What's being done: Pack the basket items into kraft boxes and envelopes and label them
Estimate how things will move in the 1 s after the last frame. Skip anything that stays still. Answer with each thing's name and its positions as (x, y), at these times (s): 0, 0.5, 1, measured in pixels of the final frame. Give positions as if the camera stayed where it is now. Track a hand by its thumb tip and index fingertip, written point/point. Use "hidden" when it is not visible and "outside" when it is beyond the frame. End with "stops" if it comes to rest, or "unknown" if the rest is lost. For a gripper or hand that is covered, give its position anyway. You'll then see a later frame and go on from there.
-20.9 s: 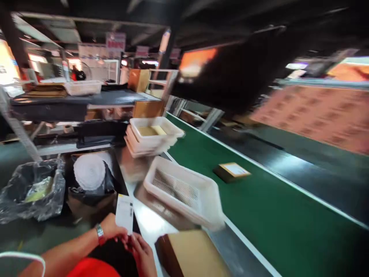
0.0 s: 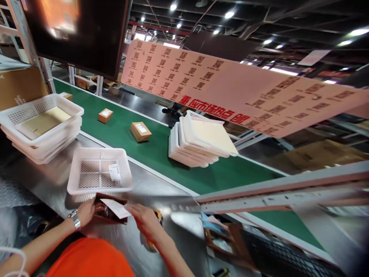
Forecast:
white paper slip: (116, 208) (105, 203) hidden
left hand: (93, 206)/(98, 198) (96, 202)/(100, 194) (99, 232)/(105, 207)
right hand: (132, 213)/(121, 209) (112, 218)/(106, 213) (102, 219)/(104, 219)

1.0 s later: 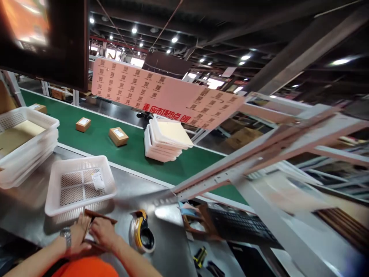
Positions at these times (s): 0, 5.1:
small kraft box: (99, 229) (110, 228)
right hand: (89, 235)/(91, 235) (120, 244)/(120, 232)

